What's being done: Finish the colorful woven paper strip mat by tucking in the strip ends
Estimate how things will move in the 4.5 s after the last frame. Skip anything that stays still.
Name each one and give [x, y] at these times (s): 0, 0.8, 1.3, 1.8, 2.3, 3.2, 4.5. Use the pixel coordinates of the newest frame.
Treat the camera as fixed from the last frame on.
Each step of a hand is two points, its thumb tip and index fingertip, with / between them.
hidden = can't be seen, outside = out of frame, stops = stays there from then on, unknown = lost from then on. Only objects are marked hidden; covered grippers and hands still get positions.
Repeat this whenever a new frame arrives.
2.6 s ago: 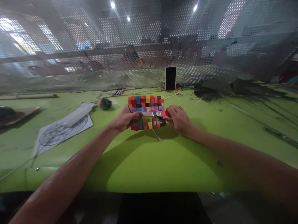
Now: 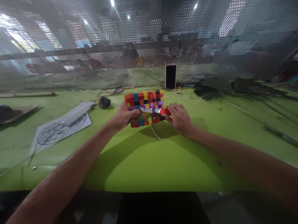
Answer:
colorful woven paper mat: [144, 109] [151, 113] [153, 116] [153, 116] [153, 116] [147, 128] [147, 129]
red utility knife: [162, 111] [167, 106] [166, 105] [168, 105] [168, 105] [171, 106] [162, 119]
left hand: [144, 112]/[142, 102] [155, 115]/[154, 109] [156, 116]/[157, 110] [159, 115]/[158, 109] [160, 115]/[157, 109] [149, 123]/[145, 119] [144, 123]/[145, 124]
right hand: [162, 116]/[165, 112] [160, 112]/[161, 114] [160, 115]/[158, 114] [160, 112]/[162, 114] [160, 112]/[161, 113] [170, 112]/[170, 113] [164, 120]/[162, 118]

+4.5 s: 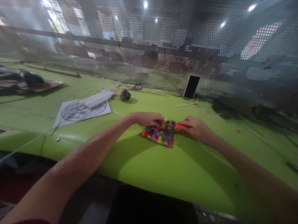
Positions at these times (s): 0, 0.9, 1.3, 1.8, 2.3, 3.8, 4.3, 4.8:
red utility knife: [178, 126] [177, 127] [176, 127] [178, 127] [182, 122] [195, 113] [205, 129] [199, 133]
left hand: [160, 126]/[160, 127] [160, 126]/[160, 127] [159, 126]/[160, 128] [160, 126]/[160, 128] [159, 118]/[158, 118] [175, 134]/[177, 136] [183, 137]/[183, 140] [181, 135]/[181, 138]
right hand: [180, 128]/[177, 125] [177, 128]/[174, 126] [177, 128]/[174, 125] [178, 128]/[175, 125] [184, 123]/[181, 121] [194, 114]/[189, 111] [200, 130]/[197, 128] [194, 136]/[189, 134]

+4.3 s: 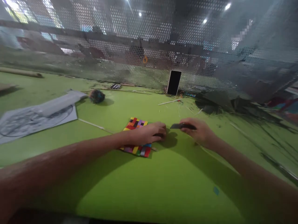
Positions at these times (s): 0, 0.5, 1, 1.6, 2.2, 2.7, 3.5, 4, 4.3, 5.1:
red utility knife: [186, 126] [180, 131] [177, 131] [176, 132] stops
left hand: [164, 137]/[164, 141] [161, 136]/[162, 139] [160, 135]/[161, 139] [160, 135]/[161, 139] [162, 136]/[162, 141] [160, 135]/[161, 139] [159, 136]/[161, 139] stops
right hand: [180, 129]/[178, 126] [175, 135]/[171, 133] [172, 134]/[167, 133] [173, 134]/[167, 134] [174, 135]/[167, 135] [174, 135]/[168, 134] [173, 135]/[169, 133] [172, 135]/[167, 133] stops

